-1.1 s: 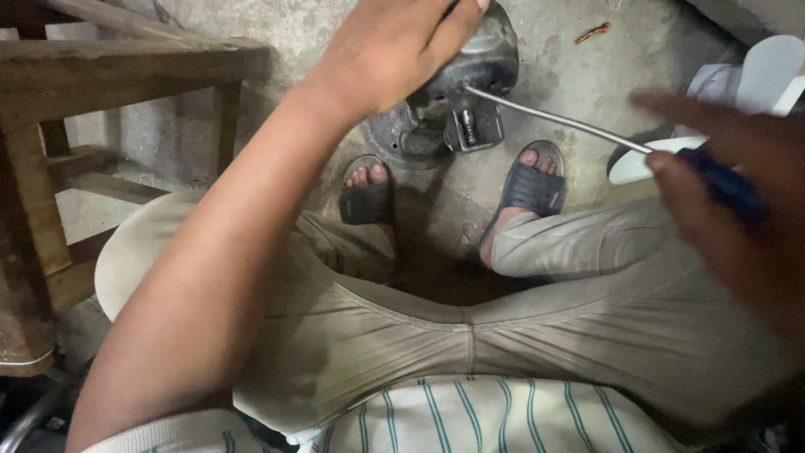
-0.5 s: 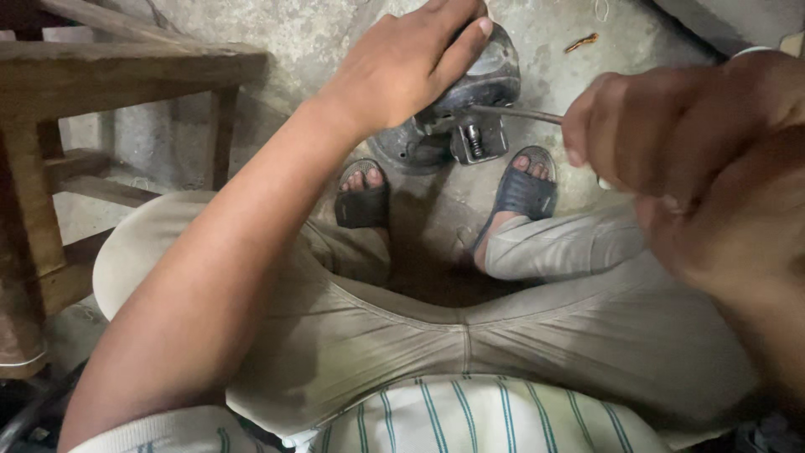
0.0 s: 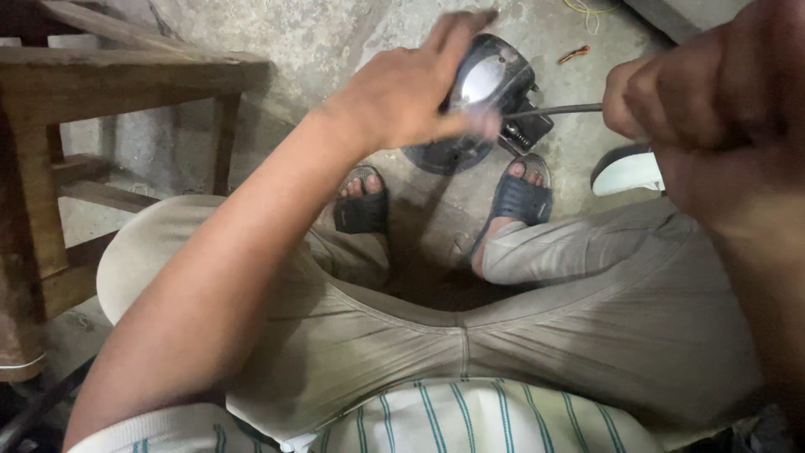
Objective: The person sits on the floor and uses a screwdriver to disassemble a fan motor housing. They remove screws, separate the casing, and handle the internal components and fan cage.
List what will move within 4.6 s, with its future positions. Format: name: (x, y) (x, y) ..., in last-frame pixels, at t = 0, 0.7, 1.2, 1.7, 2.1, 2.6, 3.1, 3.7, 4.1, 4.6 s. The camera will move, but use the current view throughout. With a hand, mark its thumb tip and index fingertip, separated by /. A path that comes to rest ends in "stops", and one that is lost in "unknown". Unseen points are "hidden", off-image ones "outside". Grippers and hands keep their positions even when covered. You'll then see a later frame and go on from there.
black fan motor housing on base: (481, 98) (481, 110) (477, 107) (477, 93) (477, 89) (477, 107) (483, 106) (479, 125) (480, 111) (489, 104)
blue-handled screwdriver: (629, 108) (617, 144) (662, 73) (639, 88) (638, 85) (775, 109) (727, 96) (682, 104) (671, 72) outside
left hand: (490, 127)/(484, 15) (458, 172)/(520, 76) (462, 165)/(509, 62) (467, 164)/(519, 49) (471, 163)/(517, 48) (451, 175)/(488, 35) (451, 174)/(491, 34) (455, 176)/(488, 33) (458, 180)/(490, 40) (458, 170)/(500, 10)
right hand: outside/(736, 142) (686, 94)/(655, 189) outside/(735, 116) (702, 50)/(685, 147) (697, 65)/(677, 158) outside outside/(776, 161) (770, 22)/(734, 127) (758, 12)/(730, 114) outside

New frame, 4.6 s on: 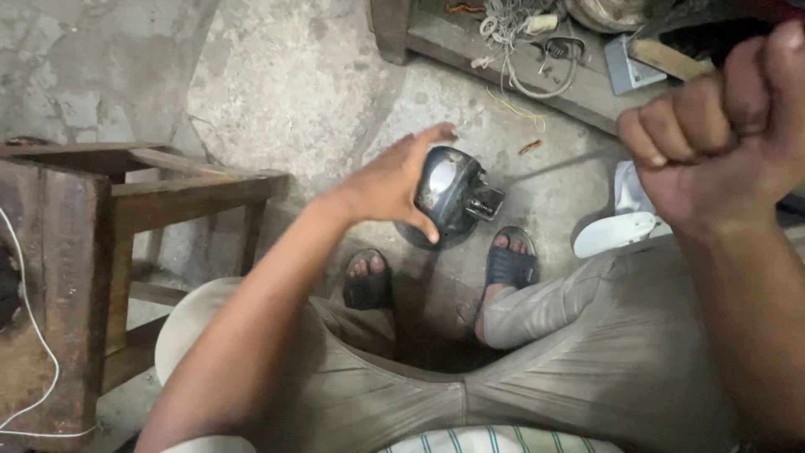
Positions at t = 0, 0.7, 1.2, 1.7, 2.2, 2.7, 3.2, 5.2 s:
black fan motor housing on base: (449, 189) (431, 199) (431, 199) (429, 200) (437, 181) (428, 178) (423, 171) (427, 172)
blue-handled screwdriver: (648, 136) (599, 191) (536, 178) (503, 208) (509, 197) (513, 200) (505, 205) (542, 217)
left hand: (435, 239)/(448, 126) (395, 140)/(451, 89) (284, 71)/(422, 70) (409, 227)/(456, 150) (446, 230)/(425, 131) (414, 207)/(438, 130) (436, 197)/(429, 118) (385, 94)/(419, 86)
right hand: (801, 40)/(746, 143) (575, 154)/(565, 176) (557, 94)/(497, 77) (470, 197)/(464, 190) (476, 190)/(472, 183) (480, 191)/(481, 182) (469, 198)/(469, 189) (504, 211)/(499, 186)

